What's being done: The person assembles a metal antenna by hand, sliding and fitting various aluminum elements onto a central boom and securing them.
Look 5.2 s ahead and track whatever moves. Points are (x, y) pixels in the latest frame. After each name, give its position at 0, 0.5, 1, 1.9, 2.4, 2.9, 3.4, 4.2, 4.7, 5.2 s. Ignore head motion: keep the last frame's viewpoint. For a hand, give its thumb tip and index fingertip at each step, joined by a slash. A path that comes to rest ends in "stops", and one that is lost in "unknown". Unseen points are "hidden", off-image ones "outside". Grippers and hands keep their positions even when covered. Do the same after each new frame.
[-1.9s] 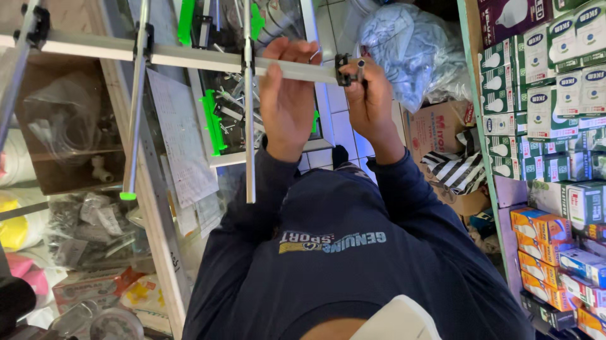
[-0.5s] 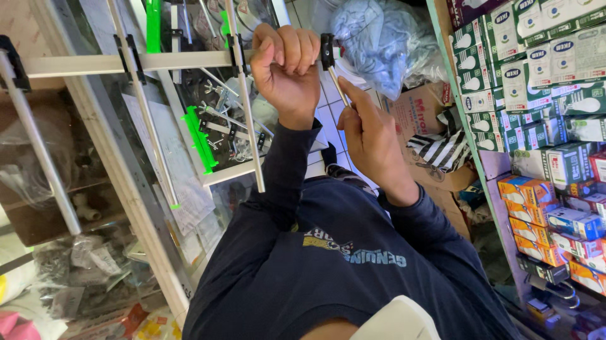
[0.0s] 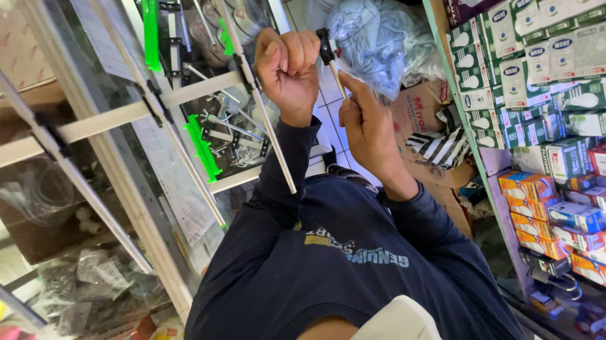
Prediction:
aluminum antenna boom with cross elements: (151, 105) (147, 117) (147, 125) (149, 148) (144, 161) (134, 164) (136, 176) (155, 187) (160, 176) (167, 182)
short aluminum rod: (343, 94) (337, 91) (339, 93) (341, 101) (327, 98) (331, 98) (339, 121) (341, 117) (342, 107) (331, 92)
left hand: (273, 47)/(281, 64) (276, 48)/(281, 63) (274, 54)/(279, 69) (274, 65)/(284, 82) (244, 64)/(270, 87) (234, 65)/(260, 89) (237, 74)/(264, 95) (259, 77)/(277, 97) (268, 77)/(286, 96) (263, 74)/(285, 96)
right hand: (350, 102)/(342, 75) (339, 96)/(338, 71) (342, 98)/(340, 75) (343, 108)/(329, 102) (326, 103)/(326, 89) (329, 112)/(332, 88) (338, 129)/(337, 98) (342, 122)/(332, 102) (342, 110)/(330, 97) (329, 99)/(324, 86)

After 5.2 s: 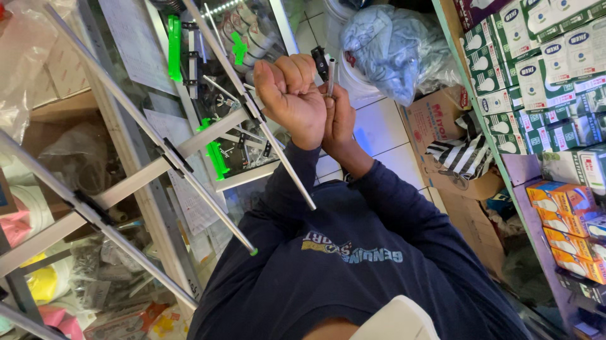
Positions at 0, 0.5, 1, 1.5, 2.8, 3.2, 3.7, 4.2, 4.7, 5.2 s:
aluminum antenna boom with cross elements: (169, 160) (156, 178) (155, 179) (160, 178) (159, 176) (157, 179) (100, 143) (136, 131) (173, 168) (258, 143)
short aluminum rod: (329, 89) (338, 113) (339, 114) (342, 110) (338, 105) (339, 124) (332, 142) (318, 156) (350, 170) (388, 178)
left hand: (259, 66)/(280, 88) (241, 74)/(266, 92) (244, 73)/(268, 93) (252, 71)/(273, 90) (269, 80)/(281, 98) (271, 89)/(284, 107) (278, 84)/(288, 109) (268, 98)/(278, 122) (316, 128)/(321, 144) (368, 130)/(370, 148)
right hand: (328, 96)/(323, 84) (339, 119)/(330, 105) (337, 118)/(332, 103) (340, 113)/(333, 97) (342, 107)/(328, 108) (346, 103)/(354, 58) (334, 111)/(329, 90) (318, 124)/(310, 114) (347, 137)/(336, 138) (392, 148)/(385, 146)

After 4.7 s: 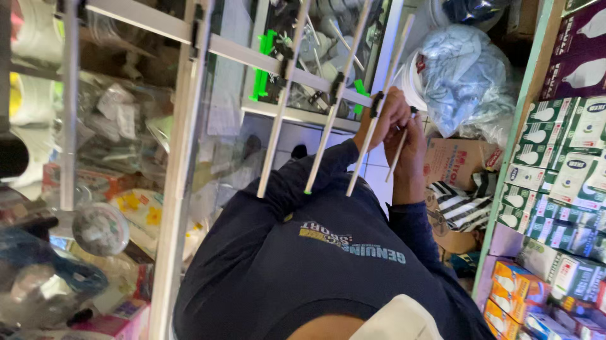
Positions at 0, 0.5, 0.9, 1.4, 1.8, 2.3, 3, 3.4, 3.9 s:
aluminum antenna boom with cross elements: (241, 55) (328, 80) (408, 90) (432, 103) (421, 98) (398, 74) (395, 77) (389, 71) (393, 60)
short aluminum rod: (398, 151) (422, 178) (425, 187) (410, 188) (396, 181) (373, 153) (366, 146) (357, 136) (359, 106)
left hand: (398, 92)/(390, 111) (436, 123)/(426, 141) (457, 132)/(442, 148) (456, 140)/(438, 152) (442, 131)/(425, 144) (419, 104)/(400, 116) (413, 93)/(399, 109) (408, 81)/(394, 99) (410, 53)/(400, 73)
right hand: (414, 119)/(403, 114) (443, 152)/(437, 148) (451, 168)/(447, 158) (437, 177)/(431, 164) (424, 170)/(419, 166) (405, 149)/(399, 151) (404, 141)/(395, 146) (391, 134)/(388, 137) (399, 106)/(389, 115)

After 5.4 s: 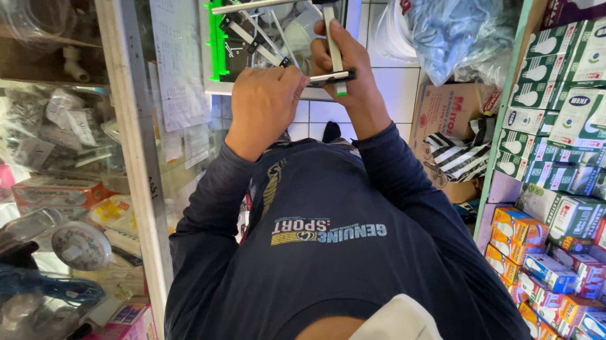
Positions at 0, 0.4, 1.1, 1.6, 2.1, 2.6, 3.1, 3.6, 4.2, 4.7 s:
aluminum antenna boom with cross elements: (334, 45) (335, 45) (325, 46) (322, 42) (316, 37) (320, 39) (323, 43) (321, 38) stops
short aluminum rod: (305, 80) (308, 79) (314, 74) (311, 78) (316, 75) (318, 72) (325, 73) (325, 75) stops
left hand: (309, 80)/(291, 86) (312, 77)/(294, 85) (283, 64)/(283, 58) (264, 77)/(274, 83) (275, 79)/(283, 72) (288, 78)/(296, 71) (301, 77)/(305, 71) (293, 78)/(304, 73) (296, 79)/(304, 74) (302, 81)/(309, 75)
right hand: (338, 22)/(316, 31) (339, 20)/(319, 31) (331, 21)/(311, 30) (328, 21)/(307, 30) (323, 19)/(303, 28) (327, 16)/(302, 24) (329, 17)/(307, 29) (328, 19)/(307, 30) (328, 22)/(308, 32) (326, 24)/(305, 35)

